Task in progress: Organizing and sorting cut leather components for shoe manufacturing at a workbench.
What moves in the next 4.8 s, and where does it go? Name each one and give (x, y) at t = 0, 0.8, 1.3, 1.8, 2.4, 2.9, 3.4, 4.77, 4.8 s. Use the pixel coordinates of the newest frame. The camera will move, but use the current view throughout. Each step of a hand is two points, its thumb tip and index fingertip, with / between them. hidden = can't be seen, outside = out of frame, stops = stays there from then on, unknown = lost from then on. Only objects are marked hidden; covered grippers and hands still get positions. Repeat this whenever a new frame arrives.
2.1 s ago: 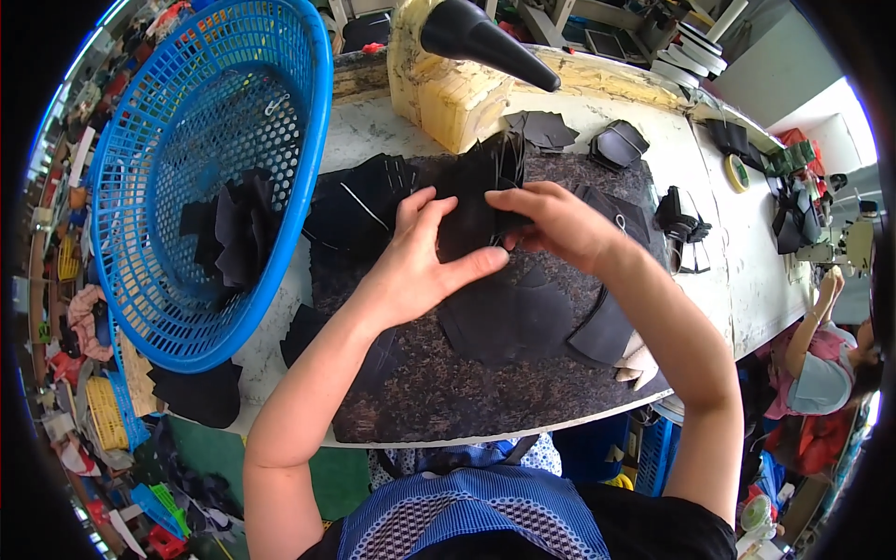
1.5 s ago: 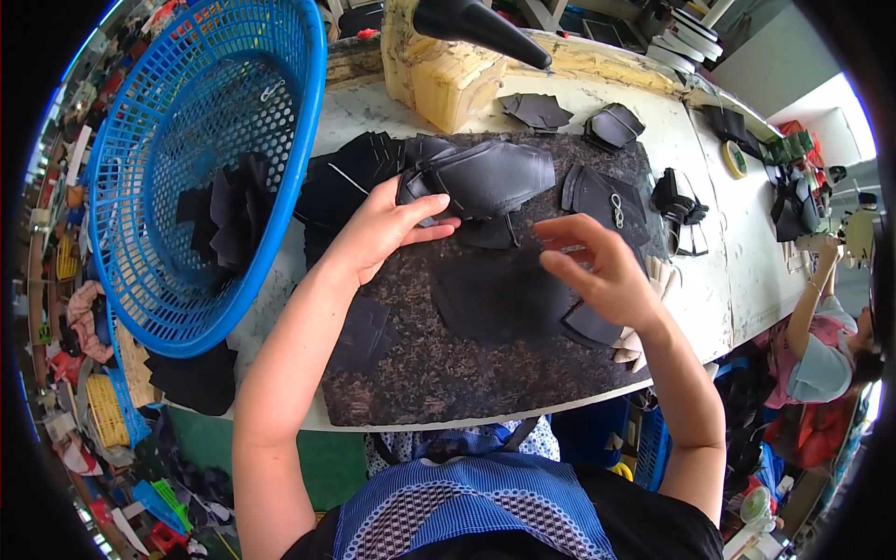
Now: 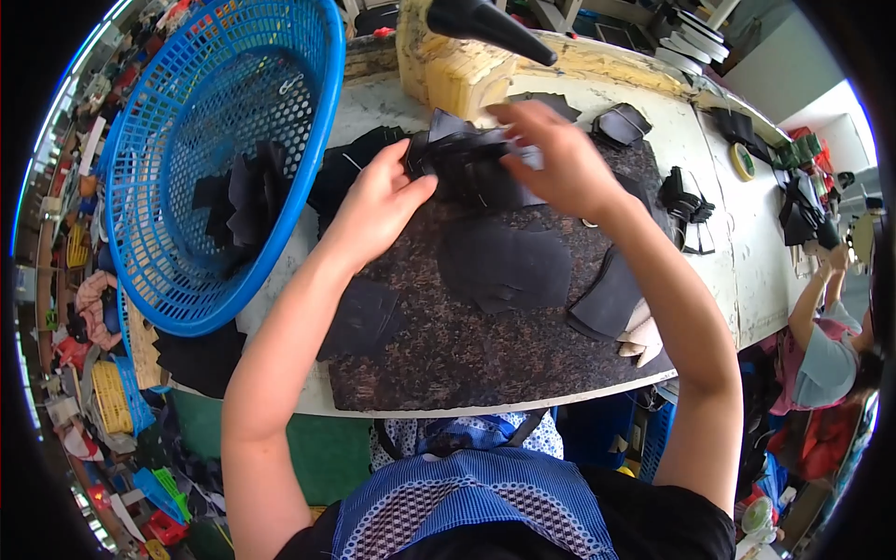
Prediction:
stack of matte black lining pieces: (504, 265) (504, 265) (504, 265) (477, 265) (337, 280) stops
stack of matte black lining pieces: (358, 316) (357, 310) (357, 316) (347, 333) (470, 362) (485, 299) (473, 296) stops
glossy black leather piece: hidden hidden hidden hidden hidden (496, 159) (658, 241) (474, 436) (475, 432)
left hand: (438, 181)/(434, 155) (335, 321)/(312, 291) (339, 335)/(317, 269) (324, 356)/(301, 345) (443, 386)/(440, 345) (449, 307)/(453, 277) (435, 290)/(433, 281) (428, 408)/(428, 412) (428, 409)/(426, 414)
right hand: (514, 160)/(494, 113) (495, 332)/(486, 318) (533, 291)/(531, 270) (520, 273)/(524, 241) (462, 205)/(464, 186) (535, 191)/(527, 164) (643, 238)/(636, 271) (527, 419)/(529, 427) (528, 419)/(530, 427)

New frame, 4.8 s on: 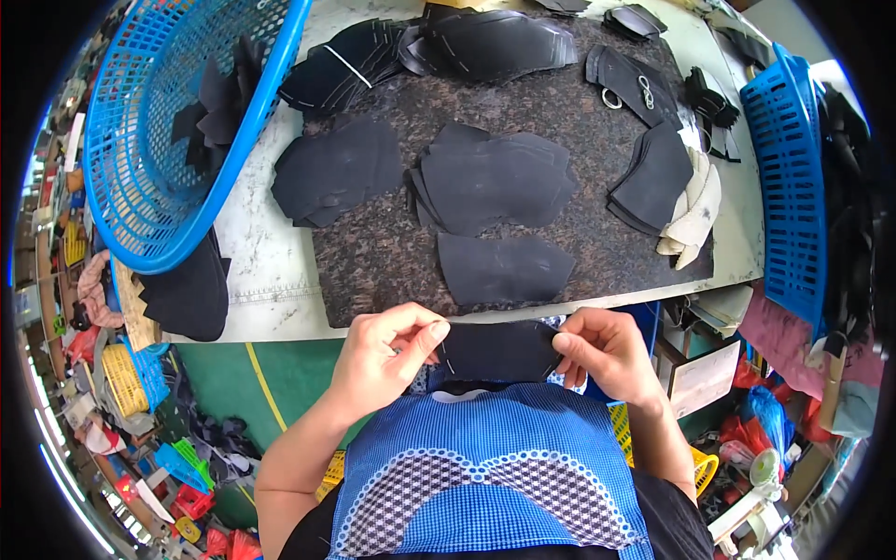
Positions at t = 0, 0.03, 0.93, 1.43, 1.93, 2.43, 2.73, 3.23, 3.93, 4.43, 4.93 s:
glossy black leather piece: (498, 350) (499, 345) (504, 275) (508, 273) hidden hidden hidden hidden hidden hidden hidden
matte black lining piece: hidden hidden hidden (481, 179) (491, 269) (499, 265) (499, 265) hidden hidden hidden hidden
glossy black leather piece: hidden hidden hidden hidden hidden (497, 31) (531, 185) (505, 279) (525, 271) hidden hidden
matte black lining piece: hidden hidden hidden hidden hidden hidden hidden hidden (478, 187) (503, 269) (494, 269)
left hand: (442, 318)/(441, 324) (441, 319)/(439, 326) (446, 257)/(421, 257) unknown
right hand: (558, 331)/(560, 341) (561, 330)/(561, 341) (554, 270)/(573, 280) (513, 205)/(518, 189) (517, 290)/(532, 280) (533, 66)/(527, 48) (602, 176)/(603, 168) (557, 268)/(564, 280) (503, 184)/(511, 171) (548, 89)/(543, 70) (525, 97)/(511, 68)

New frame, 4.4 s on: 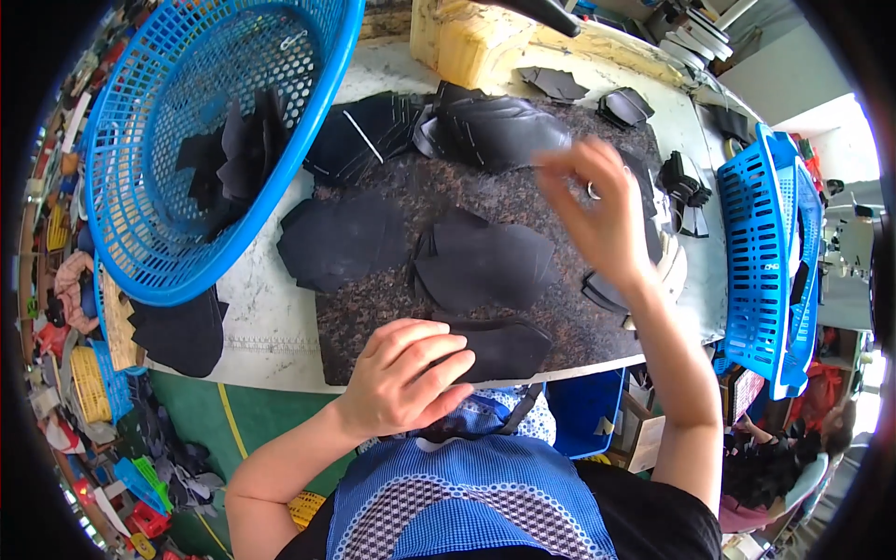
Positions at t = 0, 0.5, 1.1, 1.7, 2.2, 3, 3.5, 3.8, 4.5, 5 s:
glossy black leather piece: hidden (505, 138) (488, 359) (494, 357) hidden hidden hidden hidden hidden hidden
matte black lining piece: hidden hidden hidden (477, 271) (493, 353) (478, 355) hidden hidden hidden hidden
glossy black leather piece: hidden hidden hidden hidden hidden hidden (486, 359) (485, 357) (505, 353) hidden
matte black lining piece: hidden hidden hidden hidden hidden hidden (497, 256) (497, 256) (590, 181) (490, 327)
left hand: (468, 387)/(468, 359) (427, 320)/(404, 267) (447, 354)/(429, 320) (394, 326)/(371, 302) (478, 395)/(491, 380) (463, 378)/(437, 319) (450, 364)/(440, 380) (448, 366)/(435, 365) (478, 407)/(481, 363) (488, 396)/(487, 378)
right hand: (547, 185)/(545, 167) (525, 191)/(518, 164) (530, 352)/(539, 360) (505, 274)/(512, 265) (524, 350)/(529, 341) (530, 318)/(516, 310) (527, 355)/(538, 361) (518, 358)/(544, 359) (626, 193)/(595, 178) (519, 357)/(528, 347)

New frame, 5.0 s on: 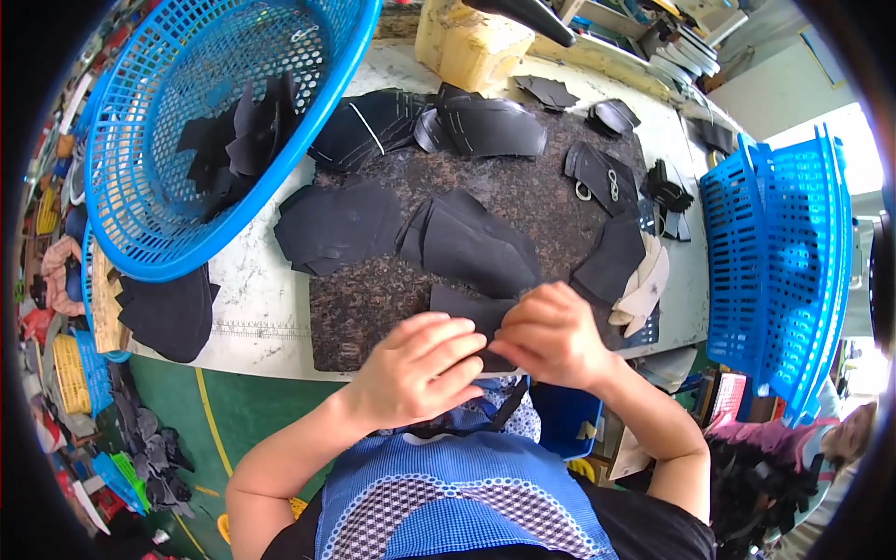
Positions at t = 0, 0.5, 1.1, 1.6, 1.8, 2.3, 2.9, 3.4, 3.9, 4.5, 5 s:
matte black lining piece: (476, 316) (486, 336) hidden hidden hidden hidden hidden hidden hidden hidden hidden
glossy black leather piece: hidden (492, 126) (483, 341) (483, 338) (476, 322) (476, 322) (476, 322) (476, 322) (476, 322) (476, 322) hidden
matte black lining piece: hidden hidden hidden hidden (462, 235) (460, 282) (456, 347) hidden hidden (468, 397) (480, 330)
glossy black leather piece: hidden hidden hidden hidden hidden hidden (484, 378) (485, 354) (586, 364) (596, 402) (626, 404)
left hand: (473, 385)/(473, 365) (430, 369)/(435, 351) (450, 336)/(434, 360) (448, 338)/(425, 343) (410, 326)/(390, 312) (460, 384)/(466, 371) (451, 411)/(437, 387) (434, 386)/(427, 367) (438, 409)/(447, 397) (451, 411)/(445, 401) (457, 327)/(448, 293)
right hand: (503, 347)/(513, 337) (516, 146)/(519, 132) (521, 335)/(524, 347) (503, 301)/(529, 289) (483, 268)/(487, 256) (507, 228)/(507, 220) (501, 380)/(504, 367) (527, 354)/(518, 363) (628, 363)/(595, 344) (641, 383)/(618, 391) (673, 389)/(652, 395)

